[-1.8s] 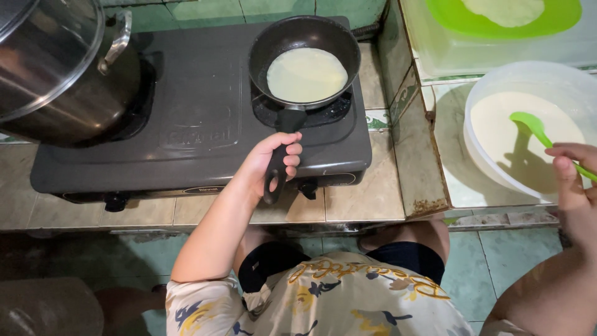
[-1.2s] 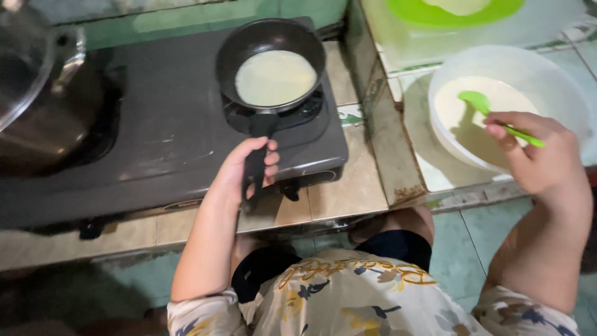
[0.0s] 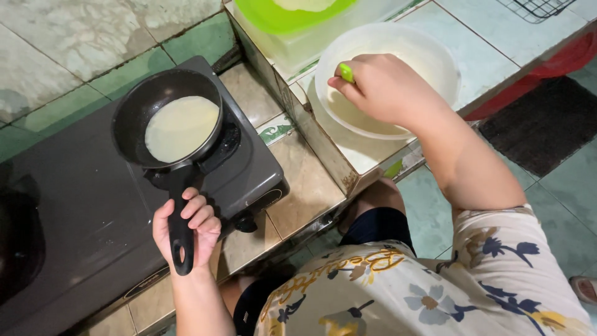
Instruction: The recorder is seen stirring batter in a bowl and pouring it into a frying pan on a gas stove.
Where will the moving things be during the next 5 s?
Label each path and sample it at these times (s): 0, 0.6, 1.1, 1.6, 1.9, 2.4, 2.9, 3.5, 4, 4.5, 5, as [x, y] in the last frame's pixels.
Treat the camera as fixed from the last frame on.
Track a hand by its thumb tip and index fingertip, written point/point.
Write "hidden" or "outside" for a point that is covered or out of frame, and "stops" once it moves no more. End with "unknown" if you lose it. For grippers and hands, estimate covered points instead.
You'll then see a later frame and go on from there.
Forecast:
green plastic ladle: [346, 73] [335, 106] [357, 106] [364, 101] [356, 121] [344, 124] [346, 123] [345, 125] stops
left hand: [166, 205]/[184, 198] [169, 207]/[187, 202] [179, 206]/[196, 205] [181, 206]/[197, 206] [181, 207]/[198, 207] [180, 208]/[197, 207] stops
right hand: [334, 83]/[346, 83] [326, 114]/[336, 109] [339, 113]/[354, 114] [341, 106]/[358, 109] [336, 119]/[354, 122] [327, 122]/[345, 124] [329, 121]/[346, 124] [329, 122]/[349, 125] [327, 123]/[345, 124] stops

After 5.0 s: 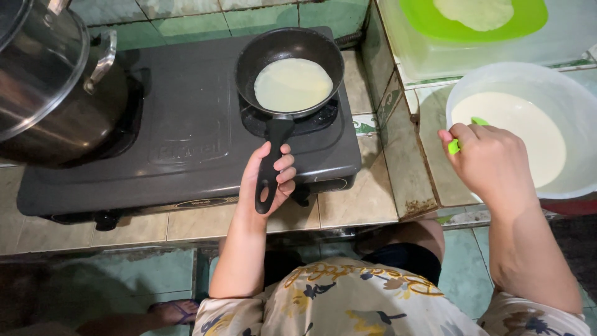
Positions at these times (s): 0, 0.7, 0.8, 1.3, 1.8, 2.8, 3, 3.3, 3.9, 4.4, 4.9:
green plastic ladle: [455, 145] [508, 130] [503, 136] [525, 146] [526, 137] [586, 140] [568, 123] [557, 145] [559, 132] [579, 145] [567, 154]
right hand: [443, 133]/[458, 141] [486, 120]/[498, 130] [484, 127]/[496, 133] [505, 133]/[512, 143] [509, 129]/[511, 135] [571, 130]/[562, 140] [555, 115]/[550, 123] [543, 136]/[532, 146] [550, 123]/[542, 132] [564, 133]/[559, 144] [559, 140]/[552, 152]

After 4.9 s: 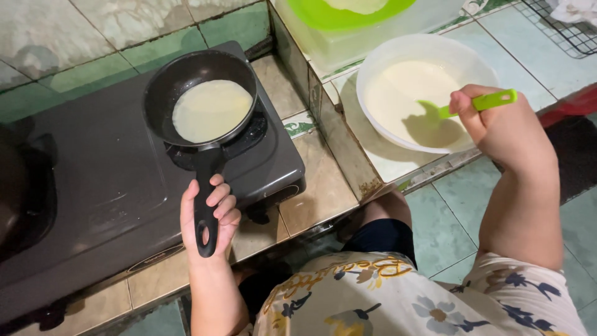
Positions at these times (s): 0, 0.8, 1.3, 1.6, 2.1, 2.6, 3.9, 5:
green plastic ladle: [465, 106] [459, 107] [463, 116] [454, 110] [462, 112] [463, 115] [455, 111] [453, 125]
right hand: [454, 97]/[454, 108] [442, 97]/[448, 104] [445, 104]/[448, 114] [439, 100]/[446, 112] [455, 98]/[455, 117] [462, 103]/[459, 123] [455, 101]/[453, 121] [460, 111]/[454, 133]

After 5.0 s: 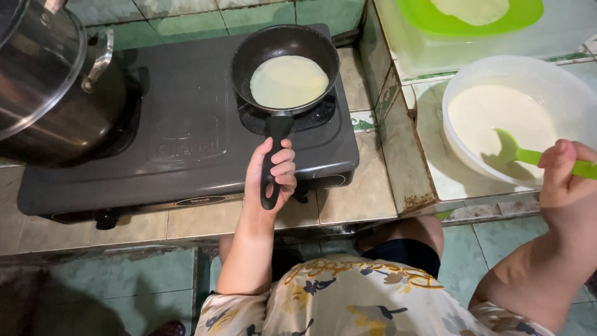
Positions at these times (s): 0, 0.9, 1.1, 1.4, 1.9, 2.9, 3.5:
green plastic ladle: [545, 160] [545, 163] [547, 165] [554, 170] [558, 172] [551, 169] [548, 157]

